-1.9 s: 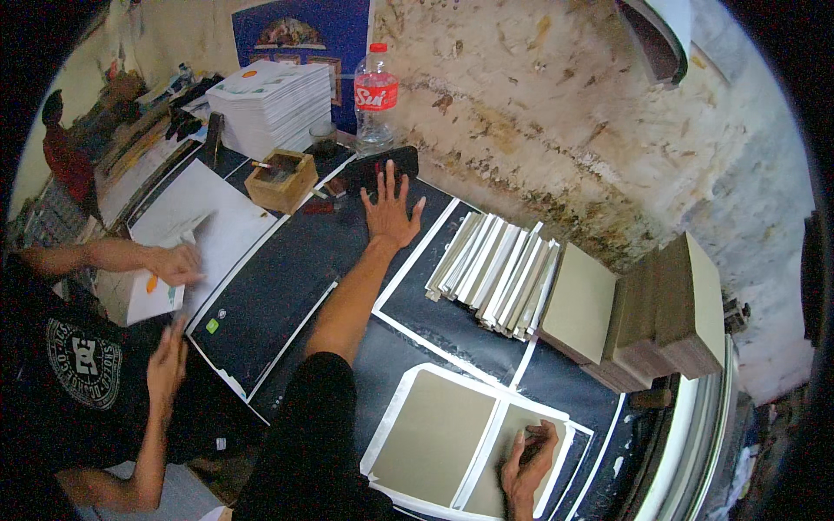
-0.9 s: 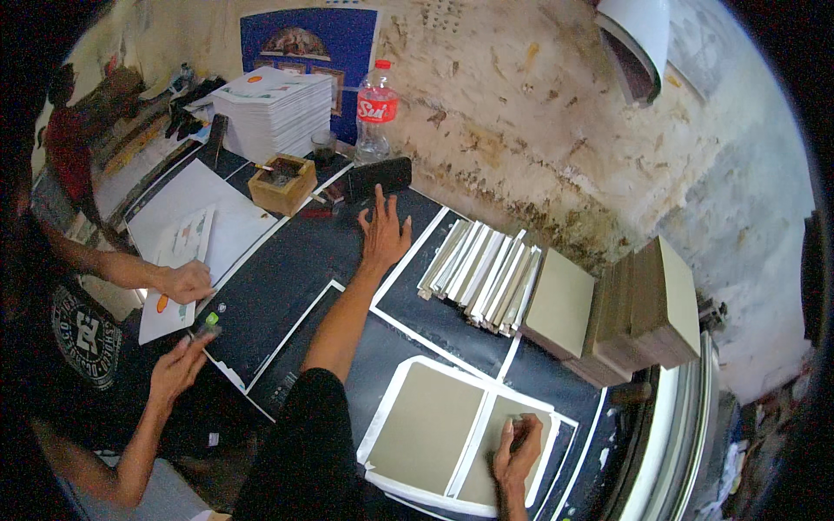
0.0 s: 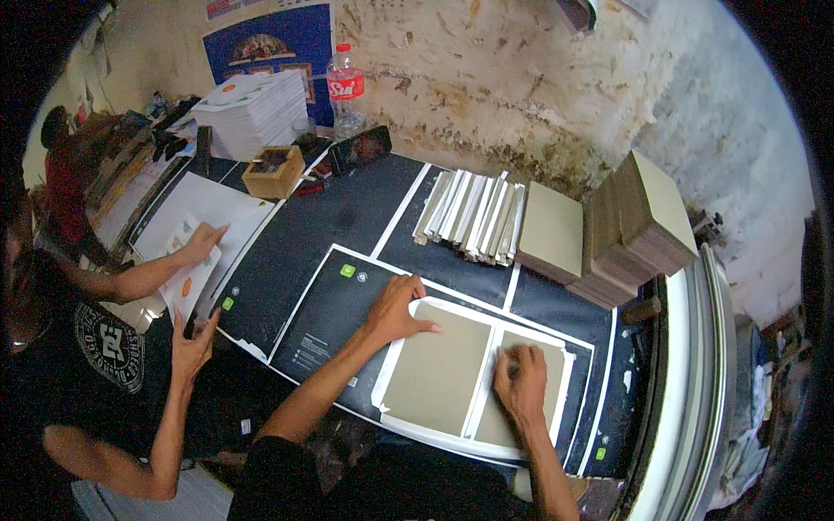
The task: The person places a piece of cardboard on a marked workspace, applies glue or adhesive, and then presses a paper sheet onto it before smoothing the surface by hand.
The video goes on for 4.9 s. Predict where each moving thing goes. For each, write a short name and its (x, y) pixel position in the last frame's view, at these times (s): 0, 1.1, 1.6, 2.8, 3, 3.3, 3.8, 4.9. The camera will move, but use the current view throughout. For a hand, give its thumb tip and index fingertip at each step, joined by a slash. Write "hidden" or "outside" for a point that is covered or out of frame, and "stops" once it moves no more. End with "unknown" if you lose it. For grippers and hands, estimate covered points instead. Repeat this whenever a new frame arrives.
left hand: (437, 329)/(420, 297) (414, 308)/(407, 263) (415, 305)/(405, 263) (425, 343)/(409, 291) (414, 321)/(394, 274) (413, 321)/(390, 271) (406, 311)/(387, 268) (427, 347)/(417, 289)
right hand: (500, 354)/(509, 348) (436, 305)/(431, 295) (434, 310)/(430, 300) (447, 320)/(443, 273) (441, 321)/(436, 274) (431, 314)/(420, 284) (424, 309)/(416, 297) (447, 331)/(437, 300)

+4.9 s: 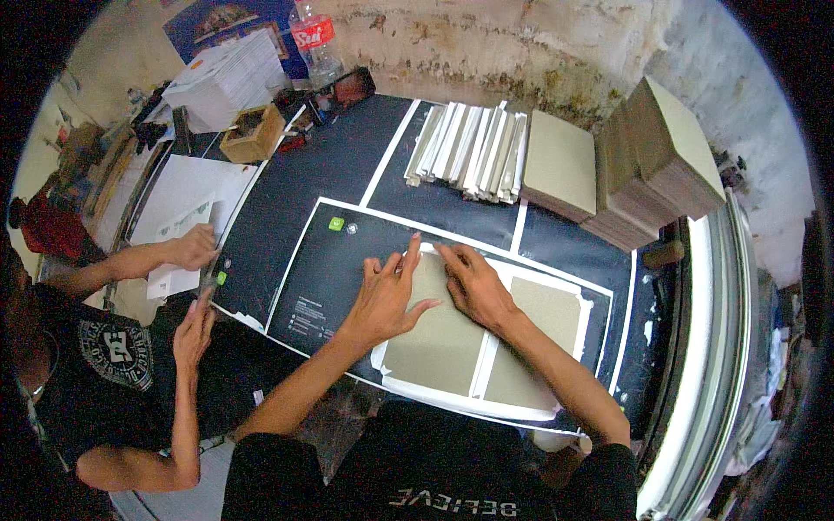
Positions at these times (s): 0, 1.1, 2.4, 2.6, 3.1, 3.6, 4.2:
white paper cover with two grey cardboard panels: (480, 332) (486, 339) (334, 271) stops
left hand: (430, 298)/(413, 236) (456, 337)/(446, 304) (358, 264)/(357, 220) (469, 272)/(464, 217) (570, 250)/(572, 233) (550, 212)/(570, 234) (554, 234)/(553, 232)
right hand: (450, 280)/(436, 246) (442, 285)/(426, 235) (617, 274)/(583, 290) (620, 266)/(589, 270) (574, 246)/(588, 220) (601, 238)/(571, 218) (569, 242)/(580, 223)

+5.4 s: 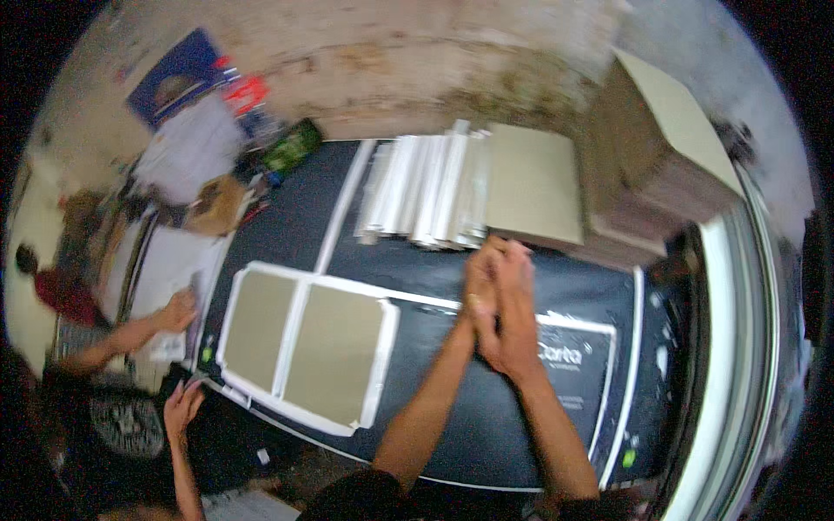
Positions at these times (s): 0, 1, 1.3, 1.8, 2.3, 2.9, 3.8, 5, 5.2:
left hand: (528, 255)/(526, 248) (538, 260)/(518, 233) (538, 258)/(518, 239) (546, 257)/(541, 249) (550, 261)/(550, 257) (543, 263)/(536, 256) (541, 257)/(531, 239) (545, 259)/(541, 260) (533, 239)/(533, 260)
right hand: (489, 301)/(508, 252) (510, 290)/(533, 254) (509, 291)/(527, 257) (512, 287)/(547, 248) (520, 285)/(556, 253) (523, 289)/(547, 253) (514, 295)/(541, 257) (533, 281)/(541, 260) (522, 289)/(527, 266)

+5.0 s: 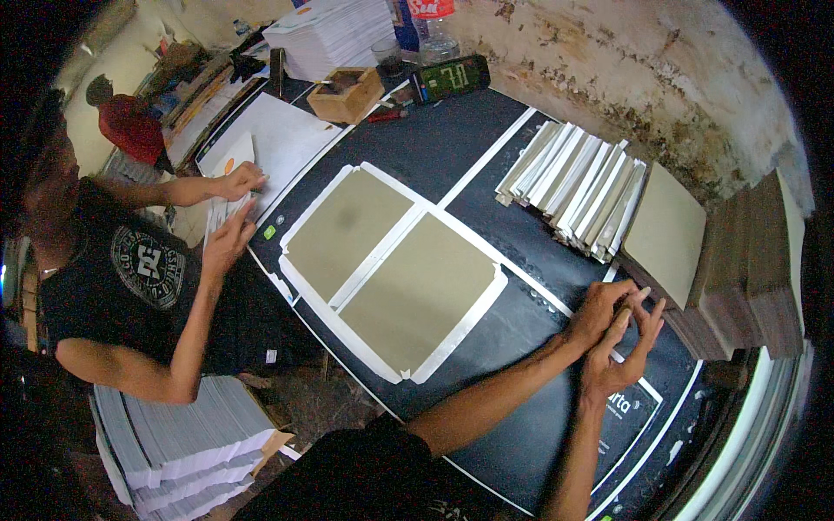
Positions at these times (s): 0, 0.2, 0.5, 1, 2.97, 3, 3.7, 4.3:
left hand: (638, 300)/(632, 299) (637, 278)/(626, 295) (637, 300)/(632, 302) (634, 291)/(633, 295) stops

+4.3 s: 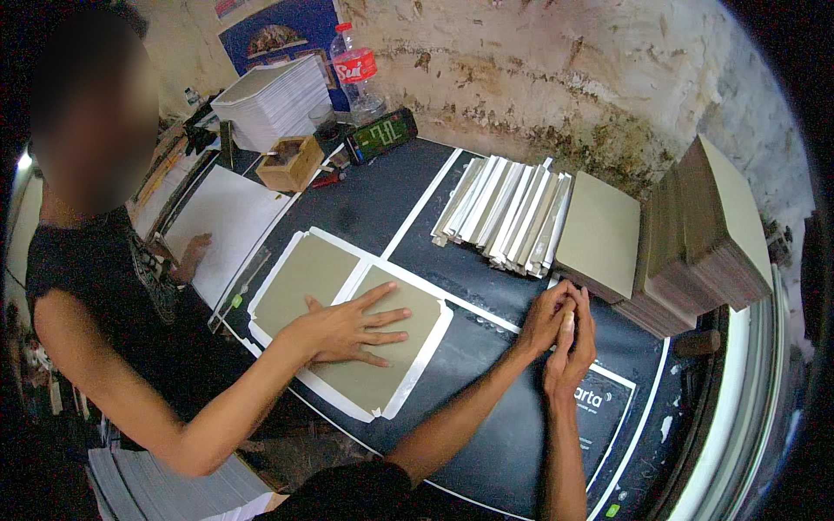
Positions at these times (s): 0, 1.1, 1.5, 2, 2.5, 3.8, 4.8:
left hand: (574, 297)/(574, 300) (576, 294)/(574, 300) (576, 296)/(575, 299) (571, 296)/(572, 299) (577, 298)/(575, 298) (600, 302)/(588, 306) (601, 310)/(586, 313)
right hand: (571, 316)/(574, 291) (573, 316)/(576, 289) (571, 317)/(576, 292) (569, 316)/(573, 289) (576, 315)/(579, 291) (619, 435)/(635, 427) (599, 433)/(630, 437)

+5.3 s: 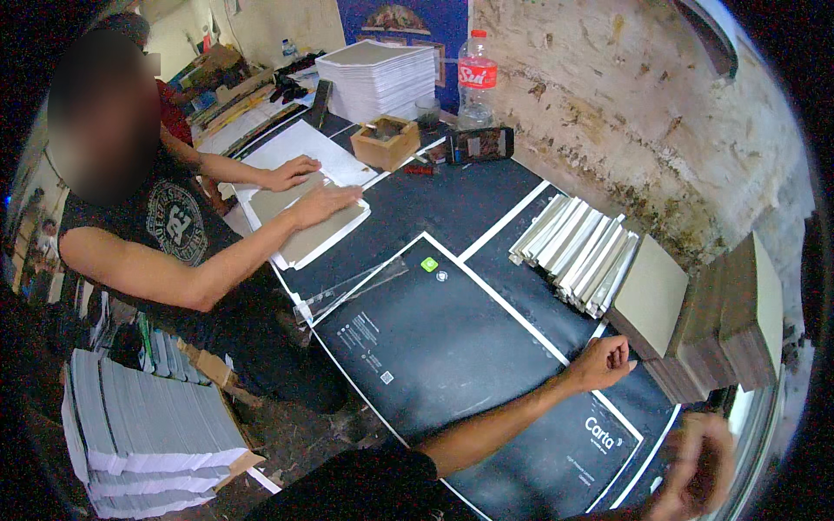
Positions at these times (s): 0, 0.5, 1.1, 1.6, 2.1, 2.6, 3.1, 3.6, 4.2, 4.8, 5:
left hand: (633, 364)/(620, 362) (634, 365)/(620, 364) (635, 367)/(624, 363) (637, 367)/(624, 363) (635, 370)/(622, 365) (634, 370)/(622, 366) (633, 371)/(621, 366) (635, 371)/(623, 365) (631, 368)/(617, 364) (607, 331)/(601, 328) (609, 333)/(602, 330)
right hand: (692, 451)/(702, 431) (602, 433)/(613, 429) (558, 445)/(560, 408) (567, 432)/(572, 403) (594, 423)/(605, 398) (677, 405)/(689, 380) (685, 460)/(696, 427) outside/(684, 497) (535, 493)/(523, 489) outside outside

